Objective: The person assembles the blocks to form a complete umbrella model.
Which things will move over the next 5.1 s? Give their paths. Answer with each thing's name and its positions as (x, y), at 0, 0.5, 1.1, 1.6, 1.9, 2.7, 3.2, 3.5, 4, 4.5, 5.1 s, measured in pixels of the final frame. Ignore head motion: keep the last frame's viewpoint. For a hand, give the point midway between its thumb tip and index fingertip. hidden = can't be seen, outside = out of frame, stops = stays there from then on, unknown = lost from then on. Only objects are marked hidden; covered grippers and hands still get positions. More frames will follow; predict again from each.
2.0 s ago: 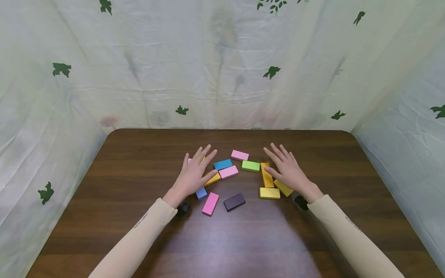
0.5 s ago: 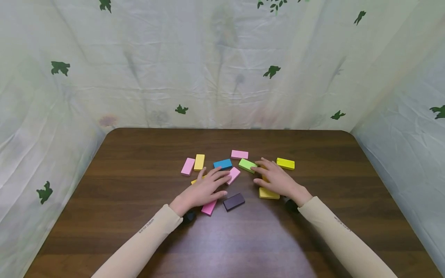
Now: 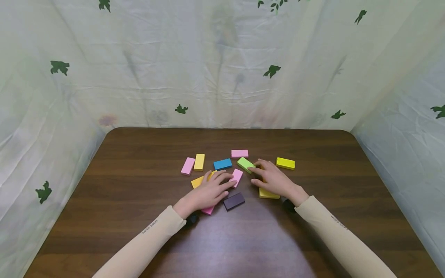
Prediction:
left hand: (226, 188) (226, 188) (228, 188) (228, 188) (228, 189) (229, 190) (227, 190) (225, 197) (222, 203) (223, 206) (226, 209)

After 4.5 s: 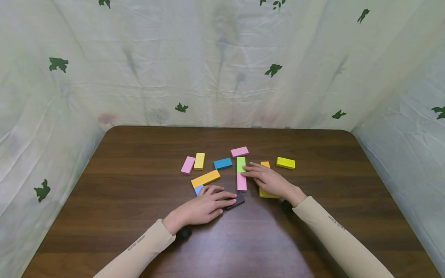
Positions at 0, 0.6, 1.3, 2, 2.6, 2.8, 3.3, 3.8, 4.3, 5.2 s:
left hand: (223, 206) (227, 208) (227, 209) (225, 213) (224, 208) (226, 210) (233, 209) (236, 207) (239, 204) (232, 203)

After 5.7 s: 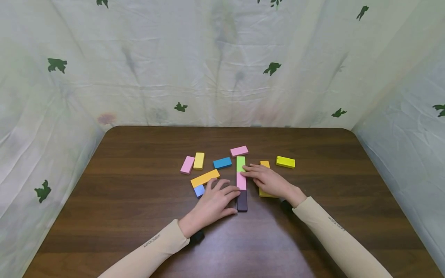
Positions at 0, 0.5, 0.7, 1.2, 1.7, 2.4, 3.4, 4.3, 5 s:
left hand: (233, 202) (232, 201) (233, 202) (231, 192) (232, 180) (230, 179) unknown

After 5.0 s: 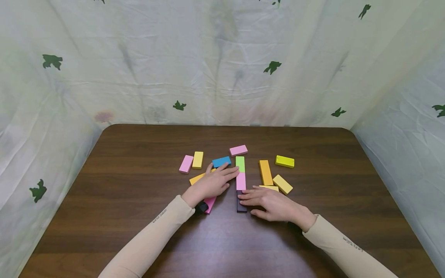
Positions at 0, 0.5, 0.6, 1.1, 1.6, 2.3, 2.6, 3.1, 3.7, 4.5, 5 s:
long orange block: (266, 172) (266, 172) (266, 172) (266, 172) (266, 172) (266, 173) (265, 172) (265, 171) (262, 167) (259, 159) (255, 156)
right hand: (238, 207) (238, 208) (238, 208) (238, 207) (243, 194) (257, 177) (258, 177) (256, 176) (253, 171) (254, 159) (250, 155)

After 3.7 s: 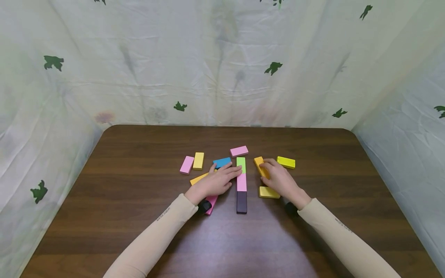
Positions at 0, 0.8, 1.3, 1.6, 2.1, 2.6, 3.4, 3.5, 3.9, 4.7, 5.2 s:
long orange block: (263, 168) (260, 160) (256, 157) stops
right hand: (254, 172) (255, 160) (250, 155) stops

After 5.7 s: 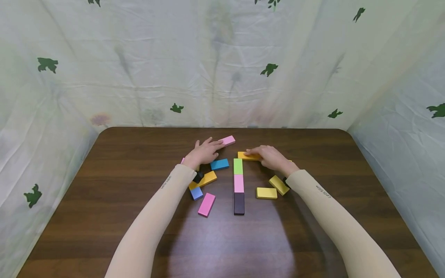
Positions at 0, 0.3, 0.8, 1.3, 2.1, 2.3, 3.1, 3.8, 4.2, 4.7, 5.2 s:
long orange block: (203, 181) (203, 181) (203, 181) (203, 181) (204, 180) (206, 177) (218, 156) (223, 154) stops

